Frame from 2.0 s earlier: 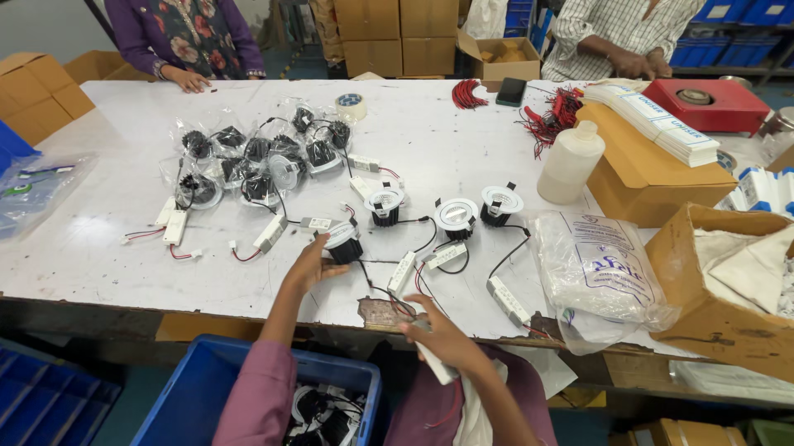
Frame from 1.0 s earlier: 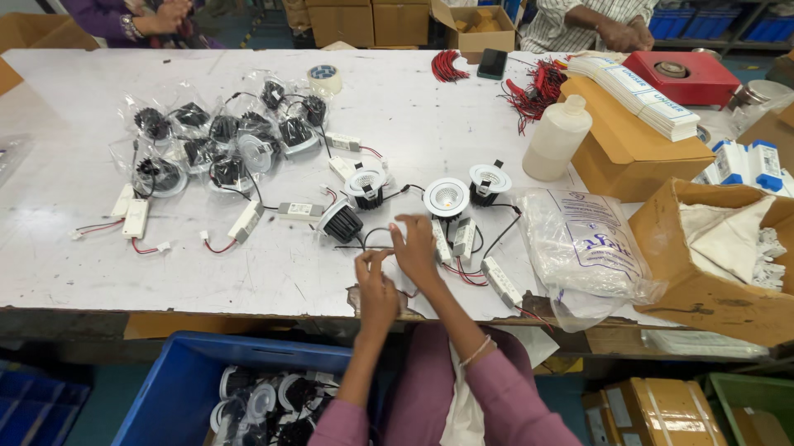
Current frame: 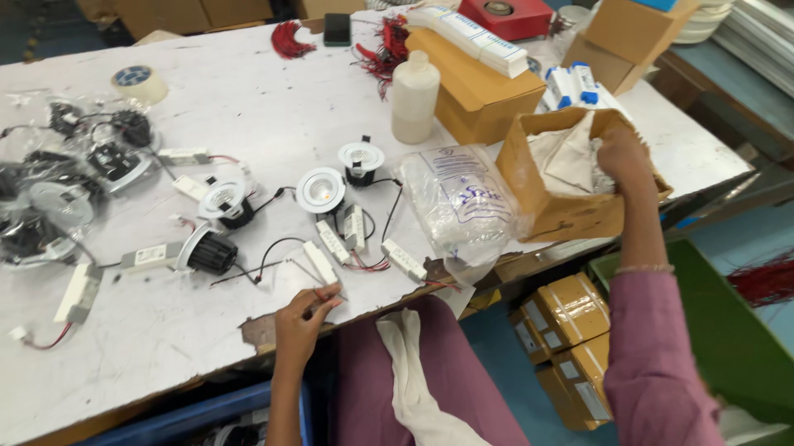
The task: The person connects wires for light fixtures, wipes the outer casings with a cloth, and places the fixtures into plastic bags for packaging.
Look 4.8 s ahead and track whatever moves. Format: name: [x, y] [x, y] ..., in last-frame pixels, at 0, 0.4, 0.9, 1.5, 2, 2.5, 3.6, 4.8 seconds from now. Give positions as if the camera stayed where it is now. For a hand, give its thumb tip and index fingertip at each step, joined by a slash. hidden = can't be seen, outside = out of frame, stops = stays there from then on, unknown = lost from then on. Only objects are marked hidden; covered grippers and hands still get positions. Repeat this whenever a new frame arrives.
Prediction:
white LED driver with wires: [320, 263] [329, 264] [329, 260] [327, 264] [324, 267] [315, 273] [318, 275] [318, 282]
handful of small white wire connectors: hidden hidden [608, 147] [610, 147] [452, 257] [371, 291] [367, 292] [364, 297]
left hand: [334, 303]/[334, 289] [338, 305]/[342, 291] [338, 298]/[339, 288] [337, 299]/[339, 290] [352, 300]/[349, 297] [344, 298]/[342, 293] [345, 303]/[340, 298] [340, 305]/[340, 302]
right hand: [607, 147]/[602, 148] [592, 167]/[600, 168] [616, 130]/[611, 131] [619, 127]/[616, 135] [466, 240]/[449, 239] [361, 272]/[355, 277] [360, 294]/[350, 283] [357, 296]/[352, 294]

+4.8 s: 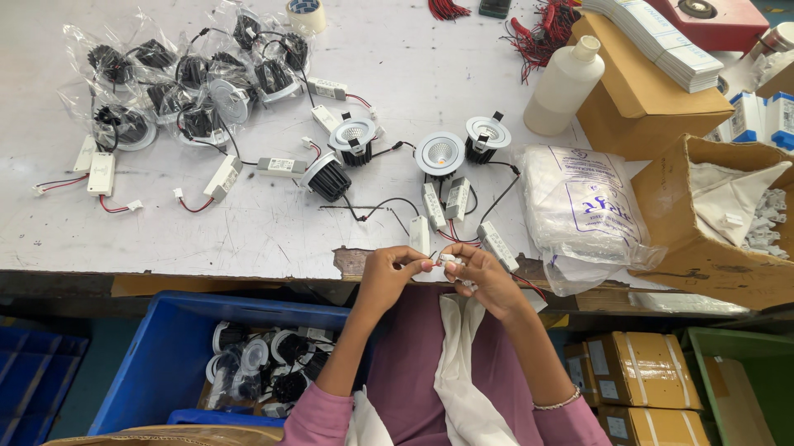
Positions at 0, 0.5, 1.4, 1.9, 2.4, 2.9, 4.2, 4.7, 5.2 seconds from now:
white LED driver with wires: [419, 235] [422, 238] [398, 206] [402, 218] stops
white LED driver with wires: [433, 206] [433, 206] [433, 206] [428, 207] [425, 235] [431, 236] [425, 239] [431, 237] [425, 242]
handful of small white wire connectors: [454, 265] [455, 269] [480, 285] [489, 291] [481, 267] [482, 273] [472, 274] stops
left hand: [430, 264]/[429, 262] [432, 268]/[430, 267] [411, 230]/[403, 202] [454, 246]/[452, 237] [455, 270]/[451, 265] [452, 265]/[450, 263] [451, 270]/[448, 271] [446, 265]/[442, 258] [450, 272]/[452, 273]
right hand: [448, 262]/[443, 259] [449, 262]/[442, 261] [476, 261]/[464, 262] [483, 274]/[476, 263] [473, 265]/[464, 251] [468, 272]/[459, 248] [468, 273]/[464, 262] [468, 267]/[460, 263] [470, 270]/[461, 268]

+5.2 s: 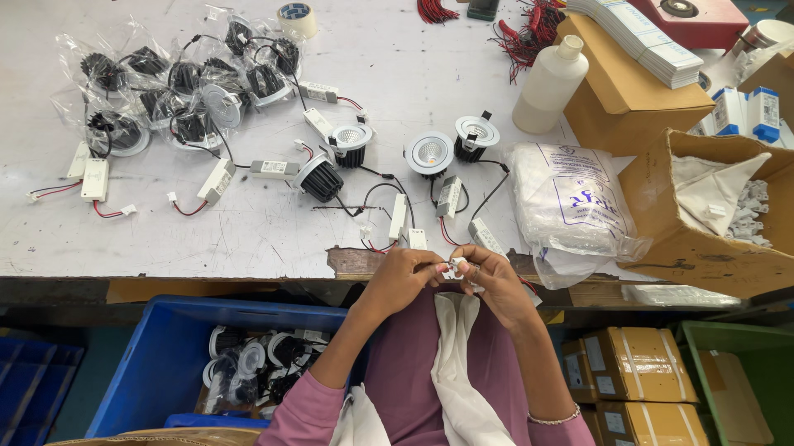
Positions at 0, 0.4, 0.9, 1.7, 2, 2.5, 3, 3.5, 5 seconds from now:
white LED driver with wires: [418, 239] [416, 240] [415, 239] [401, 222] stops
white LED driver with wires: [449, 196] [449, 196] [449, 196] [439, 217] [435, 216] stops
handful of small white wire connectors: [463, 271] [460, 270] [457, 268] [472, 265] [467, 268] [458, 273] [455, 270] [471, 270] [461, 252]
left hand: [442, 267]/[445, 267] [444, 267]/[445, 271] [439, 267]/[438, 270] [440, 260]/[452, 253] [445, 257]/[448, 250] [439, 246]/[439, 242] [439, 247]/[438, 244] [434, 244]/[435, 241] [442, 257]/[441, 254]
right hand: [461, 263]/[453, 262] [457, 267]/[451, 264] [449, 267]/[445, 262] [452, 268]/[464, 265] [453, 247]/[453, 249] [449, 242]/[445, 246] [451, 243]/[450, 247] [470, 242]/[465, 242] [458, 259]/[456, 248]

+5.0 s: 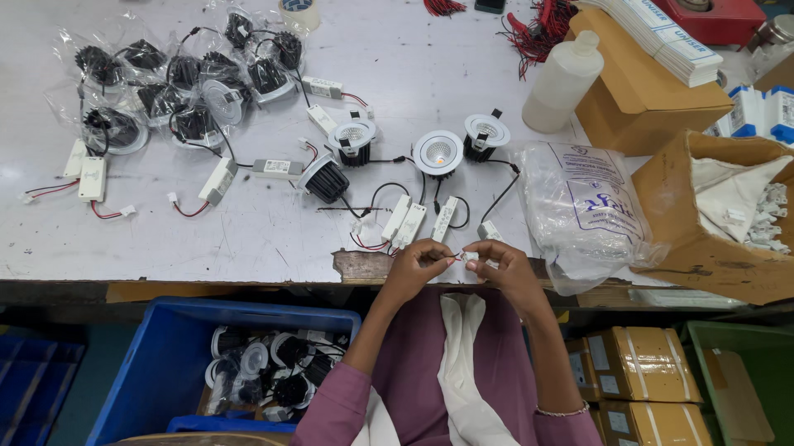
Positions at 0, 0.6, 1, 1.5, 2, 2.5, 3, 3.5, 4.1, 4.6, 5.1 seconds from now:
white LED driver with wires: [491, 233] [491, 233] [491, 233] [491, 233] [511, 239] [479, 248] [470, 256] [466, 258] [463, 254] stops
handful of small white wire connectors: [471, 258] [469, 257] [468, 260] [468, 256] [542, 318] [499, 304] hidden hidden [483, 289] [488, 272] [482, 275]
left hand: [451, 262]/[450, 259] [450, 260]/[451, 259] [452, 266]/[452, 268] [453, 260]/[452, 259] [520, 292]/[540, 265] [486, 292]/[484, 277] [471, 292]/[464, 288] [467, 279]/[464, 284] [465, 277]/[467, 272] [458, 274]/[461, 271] [461, 279]/[463, 278]
right hand: [468, 265]/[466, 253] [467, 261]/[463, 253] [468, 261]/[461, 257] [462, 263]/[460, 251] [542, 307]/[541, 295] [502, 288]/[497, 283] [479, 285]/[475, 281] [481, 272]/[481, 276] [493, 270]/[480, 267] [498, 273]/[481, 265] [488, 281]/[480, 267]

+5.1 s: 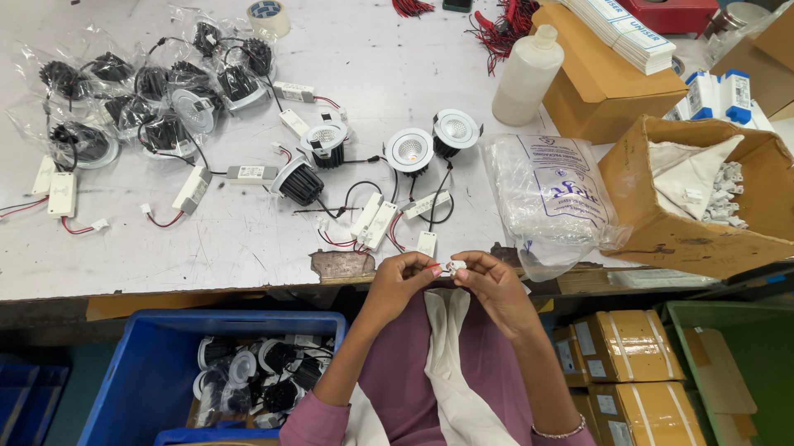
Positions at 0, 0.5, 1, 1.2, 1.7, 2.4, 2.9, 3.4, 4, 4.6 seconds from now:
white LED driver with wires: [427, 244] [426, 245] [428, 244] [428, 245] [427, 248] [426, 248] [427, 247] [431, 235] [418, 234] [407, 230]
white wiping cloth: [687, 175] [687, 175] [687, 175] [687, 175] [687, 175] [687, 175] [687, 175] [687, 175] [673, 163] [777, 116]
left hand: [436, 272]/[439, 270] [438, 273]/[439, 272] [443, 276]/[443, 275] [433, 273]/[435, 265] [442, 279]/[440, 282] [446, 284]/[441, 288] [446, 279]/[443, 282] [419, 253]/[416, 256] [381, 248]/[390, 251] [379, 250]/[385, 252]
right hand: [462, 272]/[454, 259] [461, 275]/[453, 261] [455, 276]/[452, 266] [462, 275]/[455, 265] [464, 273]/[455, 269] [457, 276]/[449, 275] [453, 273]/[446, 272] [457, 264]/[452, 256] [654, 208]/[672, 178] outside

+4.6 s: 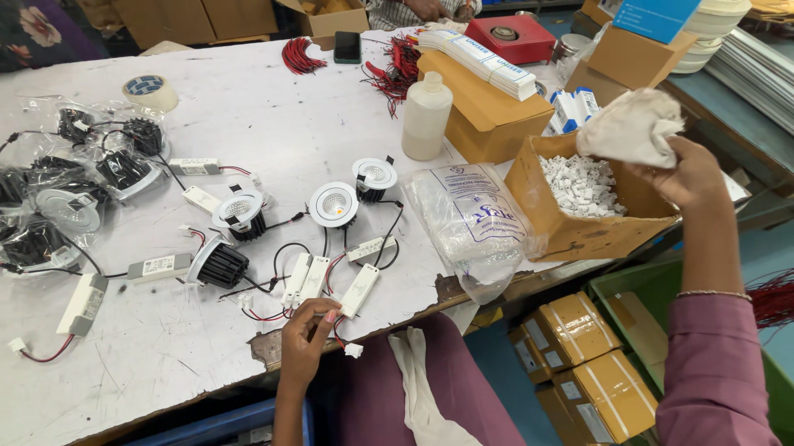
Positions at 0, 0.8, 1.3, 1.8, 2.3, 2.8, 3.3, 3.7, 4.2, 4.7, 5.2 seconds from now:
white downlight with black heatsink: [333, 206] [333, 206] [333, 206] [333, 206] [333, 206] [335, 205] [303, 194] [358, 274] [366, 272] [380, 256] [368, 257]
white LED driver with wires: [359, 290] [346, 287] [343, 289] [342, 288] [284, 281] [281, 299] stops
white wiping cloth: [630, 129] [409, 79] [420, 81] [486, 68] [488, 28] [429, 85] [493, 72] [492, 200] [372, 277] [340, 272] [354, 292]
translucent plastic bottle: [426, 118] [415, 120] [419, 126] [451, 9] [446, 92] [430, 137] stops
left hand: [333, 313]/[338, 313] [328, 307]/[331, 307] [330, 308]/[329, 307] [344, 313]/[344, 300] [280, 301]/[277, 296] [336, 226]/[304, 201] [327, 199]/[274, 187] [377, 287]/[325, 251] [376, 287]/[349, 257] [369, 277]/[363, 260] [380, 280]/[350, 260]
right hand: [669, 136]/[655, 129] [421, 93]/[432, 84] [420, 78]/[436, 85] [473, 36]/[454, 53] [487, 25]/[495, 44] [432, 86]/[446, 91] [510, 70]/[483, 78] [483, 193]/[471, 183] [372, 311]/[377, 280] [358, 281]/[353, 249] [378, 297]/[359, 276]

